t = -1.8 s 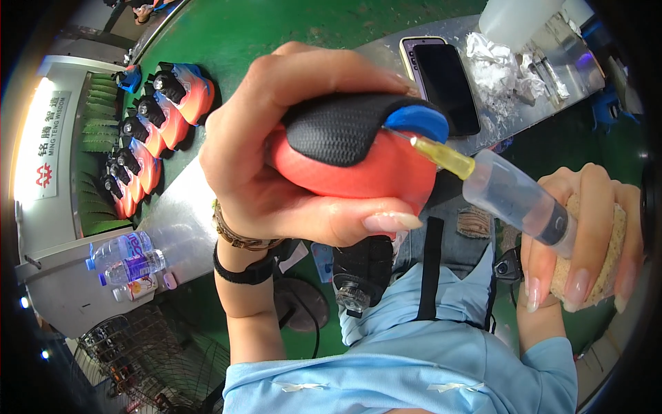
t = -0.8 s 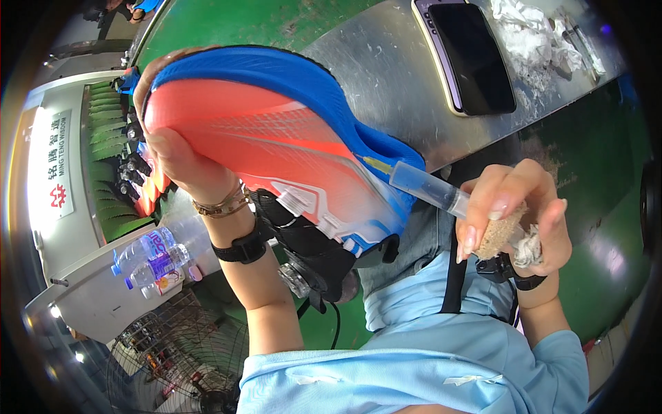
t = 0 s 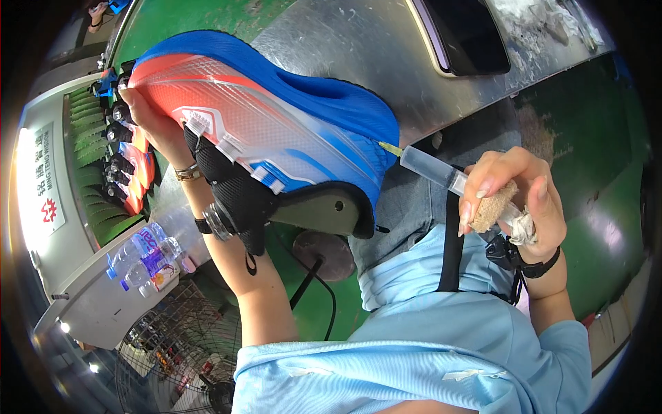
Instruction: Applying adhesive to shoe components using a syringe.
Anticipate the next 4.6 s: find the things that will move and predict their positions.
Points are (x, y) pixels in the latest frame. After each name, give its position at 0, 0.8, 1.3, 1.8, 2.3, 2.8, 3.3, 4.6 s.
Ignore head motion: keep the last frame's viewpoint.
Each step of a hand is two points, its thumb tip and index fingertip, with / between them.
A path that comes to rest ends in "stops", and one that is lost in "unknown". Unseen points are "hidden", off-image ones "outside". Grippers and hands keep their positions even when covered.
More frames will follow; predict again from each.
glue syringe with yellow needle and padded grip: (447, 177) (414, 115) (411, 139) (437, 196) (536, 220) (561, 211) (563, 195) (583, 74)
coral and blue sneaker: (269, 135) (280, 126) (321, 162) (331, 173) (374, 141) (391, 117) (385, 76) (172, 34)
left hand: (123, 98)/(139, 75) (202, 190)/(216, 179) (323, 249)/(325, 216) (352, 254)/(361, 204) (425, 193)/(446, 132) (450, 151)/(465, 96) (458, 84)/(466, 58) (171, 66)/(184, 61)
right hand: (561, 184)/(475, 189) (507, 105)/(425, 110) (509, 119)/(428, 132) (545, 181)/(466, 197) (633, 277)/(575, 298) (628, 305)/(588, 291) (620, 313)/(582, 272) (621, 103)/(595, 70)

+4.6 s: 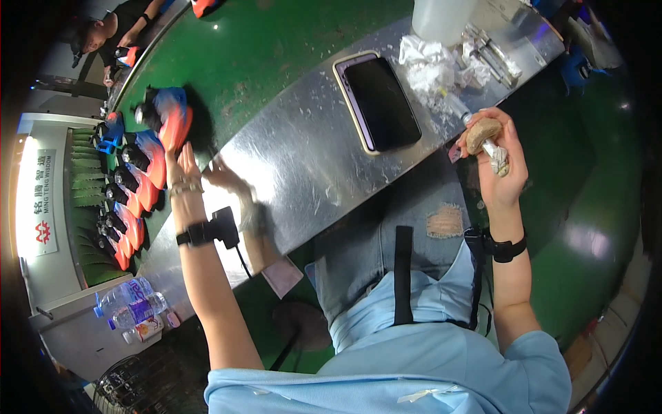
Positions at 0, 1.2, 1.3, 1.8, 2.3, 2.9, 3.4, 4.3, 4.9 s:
glue syringe with yellow needle and padded grip: (471, 122) (426, 116) (429, 121) (427, 121) (430, 144) (432, 144) (453, 136) (494, 114) (467, 125)
left hand: (169, 144)/(178, 141) (247, 225)/(238, 207) (248, 225)/(239, 207) (248, 224)/(239, 206) (248, 221)/(240, 204) stops
right hand: (514, 126)/(483, 112) (386, 148)/(418, 99) (394, 144)/(423, 101) (390, 139)/(421, 99) (400, 153)/(422, 117) (394, 155)/(419, 120) (409, 168)/(442, 131) (499, 140)/(501, 112) (498, 156)/(480, 117)

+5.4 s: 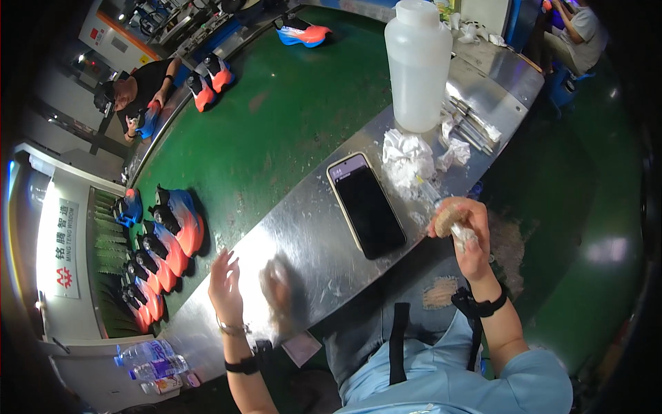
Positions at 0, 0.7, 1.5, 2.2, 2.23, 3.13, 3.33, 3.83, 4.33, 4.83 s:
glue syringe with yellow needle and padded grip: (440, 207) (441, 204) (438, 199) (408, 305) (404, 311) (361, 310) (347, 303) (321, 300) (341, 306) (336, 290)
coral and blue sneaker: (302, 33) (303, 37) (262, 240) outside outside (278, 303) (267, 303) (253, 299) (260, 296) (270, 287)
left hand: (235, 268)/(224, 251) (305, 44)/(321, 52) (242, 313)/(250, 301) (234, 334)/(202, 308) (243, 333)/(208, 305) (271, 351)/(222, 268) (235, 328)/(202, 257) (176, 277)/(175, 239) (171, 250)/(168, 237) (199, 268)/(209, 263)
right hand: (470, 243)/(458, 205) (470, 210)/(461, 202) (469, 228)/(450, 211) (509, 326)/(439, 307) (514, 336)/(447, 324) (420, 349)/(436, 351) (412, 306)/(410, 336) (396, 268)/(365, 316) (401, 274)/(376, 314) (392, 271)/(353, 300)

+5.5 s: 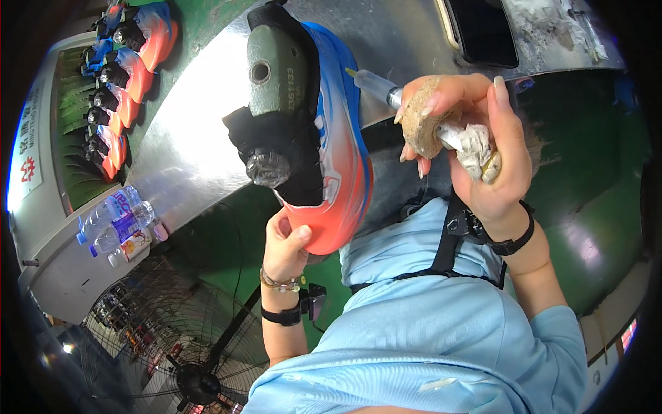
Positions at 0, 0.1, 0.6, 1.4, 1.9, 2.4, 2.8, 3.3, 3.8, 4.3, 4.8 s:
glue syringe with yellow needle and padded grip: (393, 95) (394, 107) (472, 158) (547, 177) (545, 155) (526, 154) (524, 158) (624, 150) (586, 55) (579, 63) (588, 51)
coral and blue sneaker: (310, 135) (315, 139) (315, 133) (359, 89) (352, 62) (344, 17) (341, 9) (129, 44) (161, 20) stops
left hand: (303, 228)/(309, 204) (326, 234)/(325, 198) (387, 213)/(408, 161) (442, 134)/(453, 88) (438, 87)/(454, 53) (425, 24)/(437, 27) (414, 25)/(426, 29) (136, 67)/(151, 64) (251, 86)/(238, 60) (247, 78)/(239, 51) outside
right hand: (510, 85)/(434, 106) (514, 97)/(439, 119) (603, 188)/(545, 206) (632, 258)/(589, 267) (621, 283)/(579, 262) (584, 323)/(525, 274) (569, 322)/(527, 274) (636, 240)/(630, 185) (597, 92)/(582, 68) (584, 92)/(572, 75) (603, 100)/(590, 77)

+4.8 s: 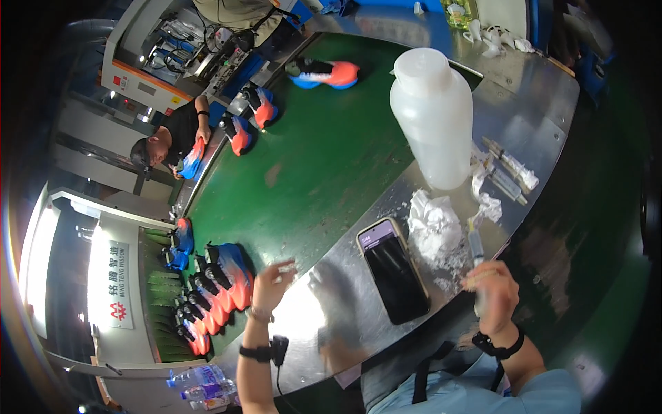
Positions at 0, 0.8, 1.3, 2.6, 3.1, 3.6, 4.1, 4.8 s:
glue syringe with yellow needle and padded grip: (477, 257) (470, 253) (474, 258) (386, 404) (370, 405) (361, 380) (351, 371) (380, 365)
coral and blue sneaker: (323, 73) (320, 76) (299, 96) outside (323, 377) (306, 366) (300, 360) (304, 352)
left hand: (294, 271)/(292, 261) (332, 77)/(359, 75) (297, 103)/(299, 111) (302, 396)/(266, 372) outside/(284, 374) (277, 399)/(253, 334) (239, 367)/(230, 317) (220, 317)/(235, 313)
right hand: (491, 294)/(480, 281) (500, 273)/(484, 276) (502, 290)/(484, 289) outside outside (403, 406)/outside (400, 368)/(382, 393) (429, 359)/(404, 381)

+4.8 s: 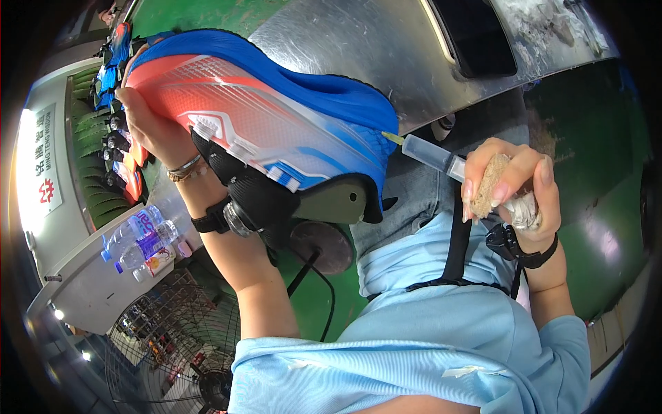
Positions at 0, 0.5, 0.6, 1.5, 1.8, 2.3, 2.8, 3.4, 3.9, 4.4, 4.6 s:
glue syringe with yellow needle and padded grip: (443, 160) (423, 123) (414, 111) (417, 167) (442, 205) (536, 233) (547, 215) (531, 211) (600, 161) (565, 127) (619, 126)
coral and blue sneaker: (269, 129) (276, 102) (277, 106) (335, 163) (339, 161) (365, 132) (374, 119) (356, 68) (345, 97) (346, 130) (351, 119)
left hand: (116, 96)/(147, 87) (175, 101)/(187, 93) (181, 124)/(194, 121) (348, 251)/(352, 208) (365, 251)/(381, 201) (425, 195)/(442, 115) (449, 155)/(460, 97) (433, 77)/(444, 66) (384, 118)/(428, 96) (388, 188)/(425, 129) (408, 182)/(426, 121)
right hand: (554, 161)/(494, 202) (514, 125)/(451, 154) (504, 112)/(444, 141) (521, 148)/(456, 178) (554, 195)/(490, 226) (625, 308)/(584, 327) (606, 321)/(574, 307) (559, 357)/(531, 323) (587, 349)/(584, 238) (503, 310)/(500, 178) (607, 264)/(566, 179)

